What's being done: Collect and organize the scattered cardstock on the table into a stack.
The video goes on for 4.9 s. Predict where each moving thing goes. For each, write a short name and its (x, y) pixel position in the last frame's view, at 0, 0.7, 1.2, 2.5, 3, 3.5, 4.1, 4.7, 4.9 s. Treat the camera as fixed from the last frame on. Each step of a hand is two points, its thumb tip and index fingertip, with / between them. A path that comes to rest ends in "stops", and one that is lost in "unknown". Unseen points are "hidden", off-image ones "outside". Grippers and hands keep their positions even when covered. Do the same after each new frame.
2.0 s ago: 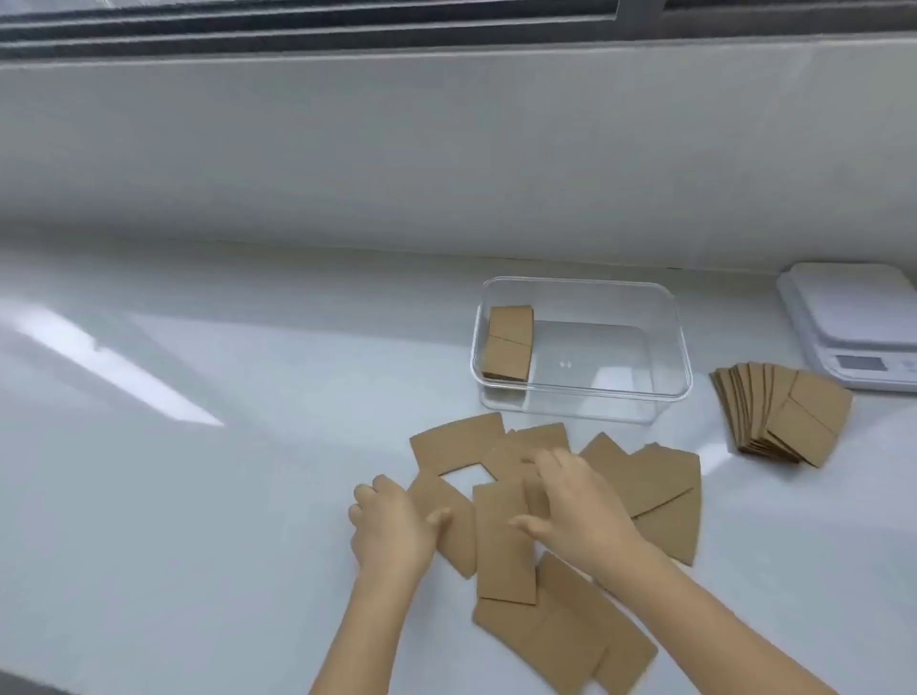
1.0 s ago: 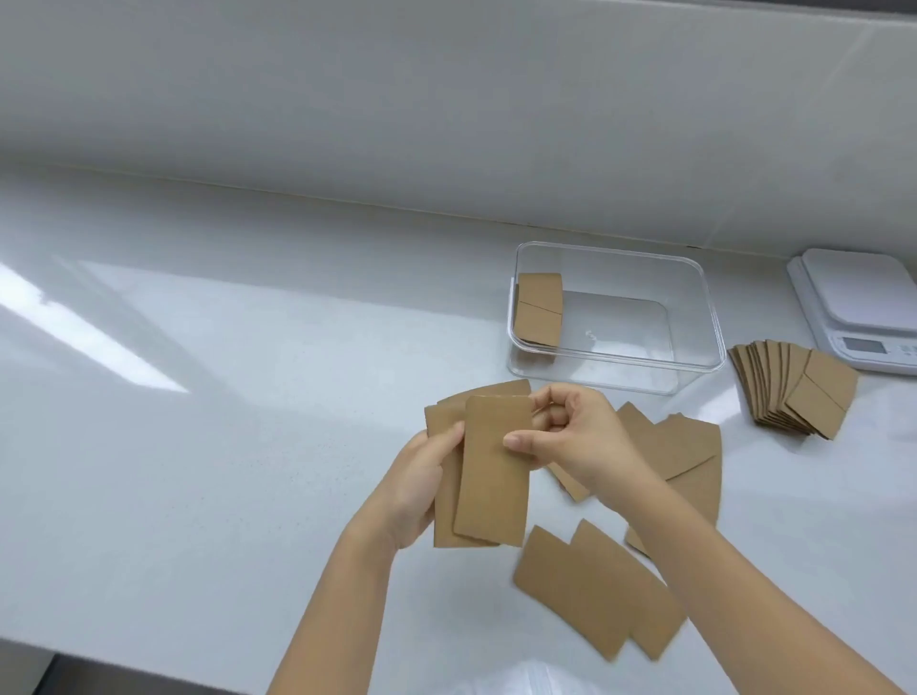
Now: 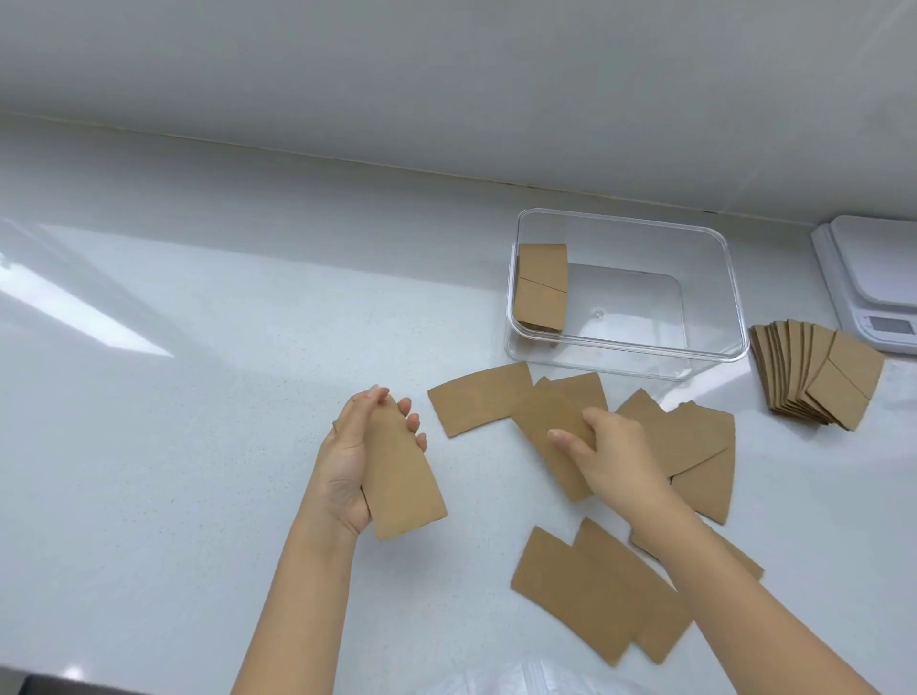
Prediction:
stack of brown cardstock: (400, 470) (373, 490) (406, 484) (480, 530) (504, 551) (516, 557) (523, 561) (561, 573) (549, 566)
brown cardstock piece: (556, 437) (460, 397) (490, 402) hidden hidden hidden hidden hidden hidden
brown cardstock piece: (480, 398) (463, 408) (483, 369) hidden hidden hidden hidden hidden hidden
few brown cardstock pieces: (590, 592) (590, 592) (590, 592) (579, 591) (612, 586) (695, 579) (684, 567) (619, 522) (572, 518)
left hand: (394, 387)/(395, 397) (339, 390)/(358, 426) (371, 390)/(391, 397) (495, 451)/(477, 426) (534, 474)/(518, 448) (541, 481)/(526, 452) (555, 485)/(538, 455) (548, 469)/(570, 435) (581, 492)/(571, 422)
right hand: (549, 428)/(580, 447) (491, 389)/(483, 375) (476, 377)/(487, 356) (557, 604)/(576, 539) (597, 599)/(606, 532) (672, 607)/(683, 541) (674, 589)/(693, 526) (599, 526)/(649, 502) (549, 512)/(608, 508)

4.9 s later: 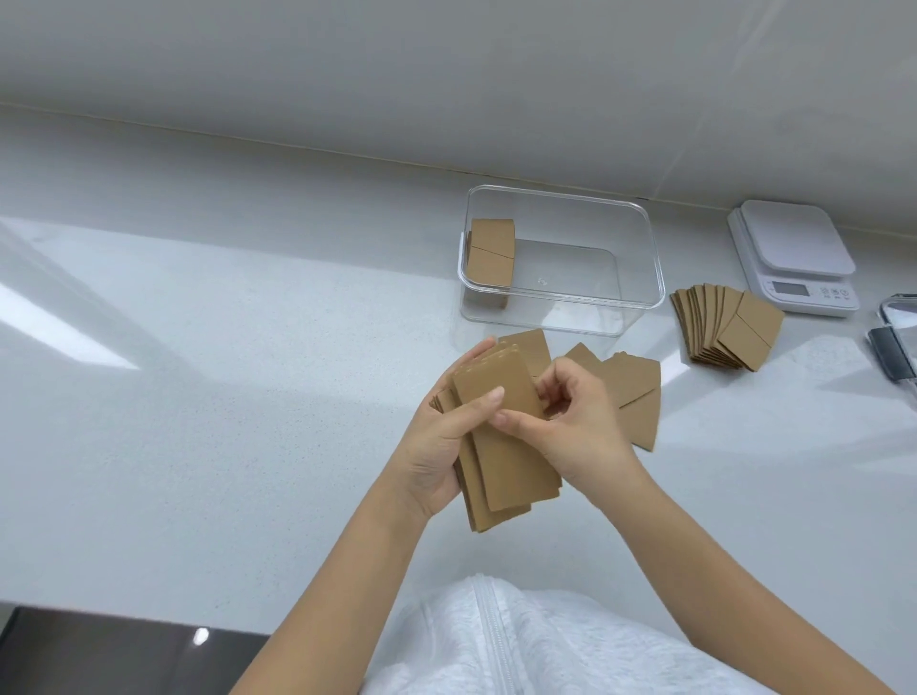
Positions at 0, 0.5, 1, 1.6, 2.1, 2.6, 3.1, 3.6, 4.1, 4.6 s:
stack of brown cardstock: (484, 456) (458, 439) (445, 424) (447, 421) (438, 429) (428, 432) (436, 443) (443, 451) (461, 468) (455, 470)
small bunch of brown cardstock: (616, 381) (616, 381) (579, 360) (612, 385) (598, 388) (658, 365) (635, 398) (620, 392) (487, 449) hidden
left hand: (508, 388)/(503, 340) (441, 365)/(439, 373) (437, 362)/(425, 358) (441, 359)/(430, 353) (435, 368)/(425, 359) (414, 355)/(417, 363) (405, 358)/(424, 368) (405, 361)/(433, 373) (479, 414)/(485, 405) (464, 431)/(471, 377)
right hand: (485, 414)/(534, 407) (535, 375)/(538, 371) (498, 370)/(516, 334) (594, 388)/(642, 389) (575, 397)/(636, 379) (664, 349)/(667, 337) (614, 388)/(656, 388) (602, 387)/(635, 364) (464, 445)/(460, 397) (488, 406)/(504, 375)

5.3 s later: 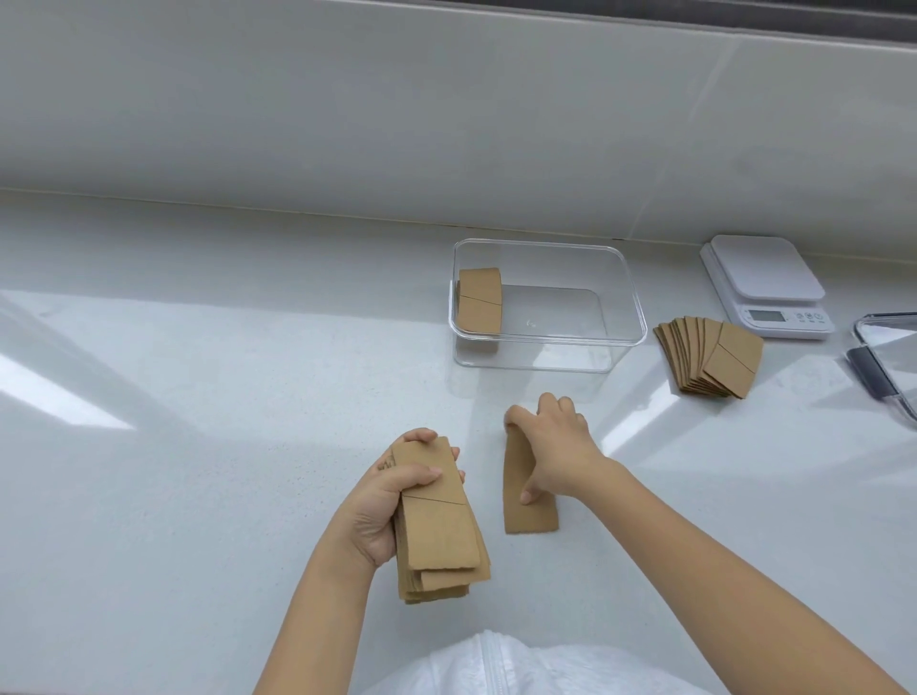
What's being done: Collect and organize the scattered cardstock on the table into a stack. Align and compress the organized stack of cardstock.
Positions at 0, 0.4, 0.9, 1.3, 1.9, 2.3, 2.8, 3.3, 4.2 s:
stack of brown cardstock: (438, 519) (415, 492) (434, 466) (508, 473) (761, 468) (785, 375) (743, 349) (729, 364) (665, 408)
brown cardstock piece: (529, 479) (540, 457) (461, 450) (588, 486) outside hidden hidden hidden hidden
left hand: (445, 479)/(441, 441) (410, 430)/(400, 418) (415, 402)/(416, 366) (520, 425)/(503, 386) (774, 414)/(723, 363) (740, 343)/(705, 335) (697, 312)/(683, 334) (726, 318)/(720, 357) (700, 365)/(653, 352)
right hand: (516, 494)/(510, 421) (560, 436)/(586, 450) (479, 449)/(527, 472) (532, 472)/(588, 494) (760, 460)/(710, 443) (778, 361)/(773, 352) (738, 334)/(742, 342) (722, 351)/(748, 335) (639, 418)/(668, 360)

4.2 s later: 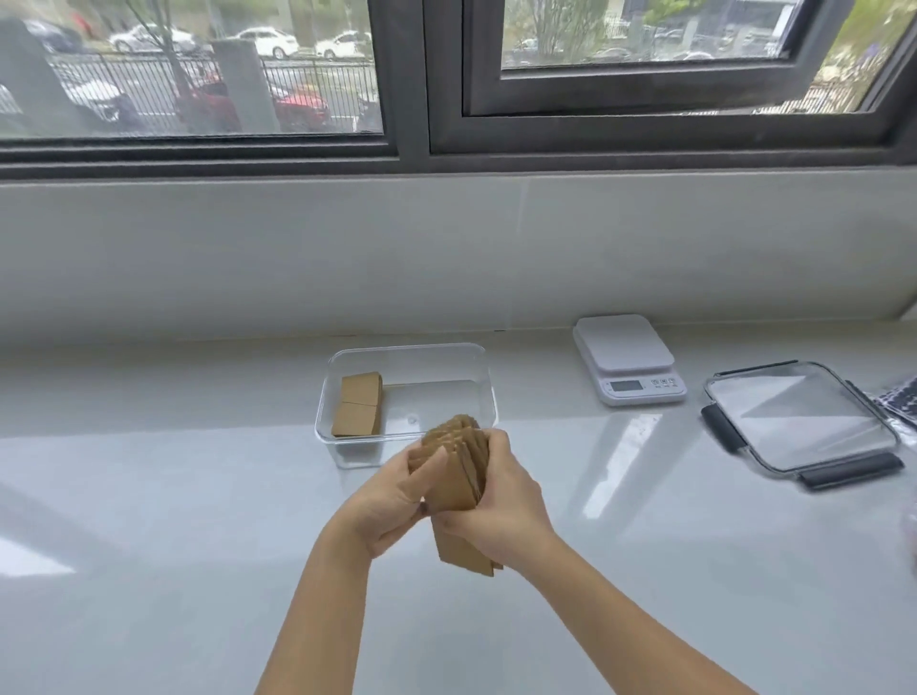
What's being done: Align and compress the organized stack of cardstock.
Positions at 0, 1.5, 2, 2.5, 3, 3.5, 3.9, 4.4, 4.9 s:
stack of brown cardstock: (461, 494) (412, 569) (415, 570) (403, 569) (410, 537) (432, 562) (444, 551) (421, 550) (416, 554)
left hand: (463, 454)/(468, 440) (388, 583)/(387, 541) (407, 594)/(398, 555) (400, 610)/(393, 576) (401, 558)/(418, 487) (418, 589)/(420, 476) (438, 569)/(433, 463) (416, 574)/(420, 508) (434, 590)/(401, 500)
right hand: (437, 507)/(465, 448) (412, 591)/(417, 538) (424, 624)/(422, 564) (413, 584)/(405, 556) (394, 598)/(402, 530) (404, 605)/(410, 540) (418, 579)/(437, 556) (407, 585)/(425, 543) (445, 564)/(433, 516)

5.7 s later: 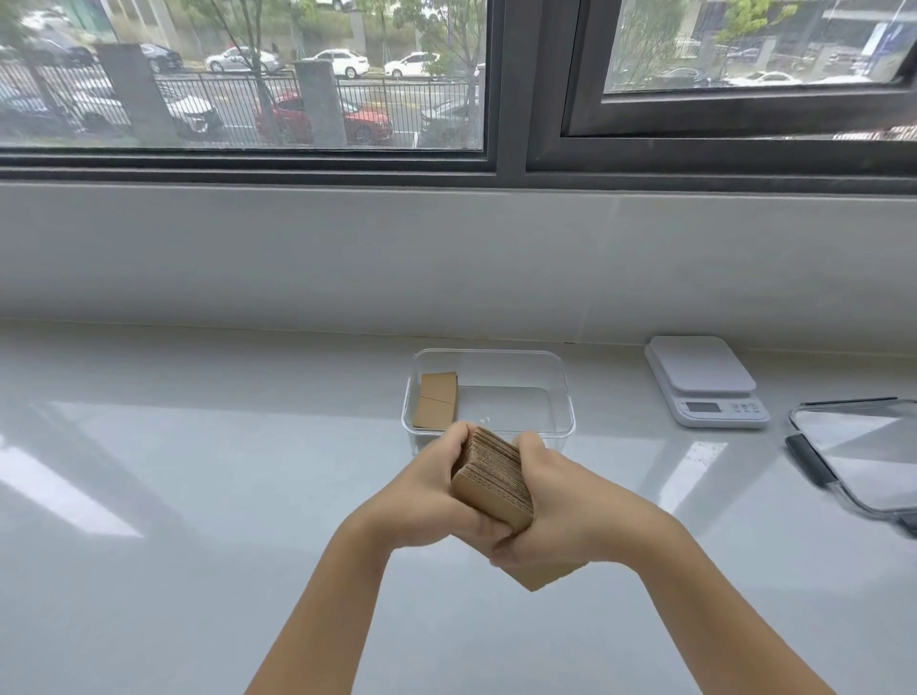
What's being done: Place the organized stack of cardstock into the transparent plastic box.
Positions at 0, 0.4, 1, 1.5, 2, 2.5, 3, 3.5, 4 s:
stack of brown cardstock: (504, 502) (495, 520) (500, 450) (469, 411) (483, 410) (522, 461) (517, 474) (558, 484) (559, 475)
transparent plastic box: (489, 400) (489, 400) (489, 400) (489, 400) (489, 416) (490, 464) stops
left hand: (500, 536)/(499, 462) (490, 538)/(494, 461) (506, 425)/(519, 444) (473, 387)/(478, 394) (486, 392)/(494, 397) (536, 439)/(531, 446) (535, 445)/(507, 461) (566, 458)/(537, 466) (544, 469)/(552, 485)
right hand: (489, 552)/(509, 475) (497, 572)/(497, 503) (483, 459)/(489, 466) (562, 372)/(579, 361) (578, 408)/(573, 389) (584, 449)/(580, 428) (585, 449)/(573, 430) (593, 449)/(581, 430) (593, 451)/(581, 431)

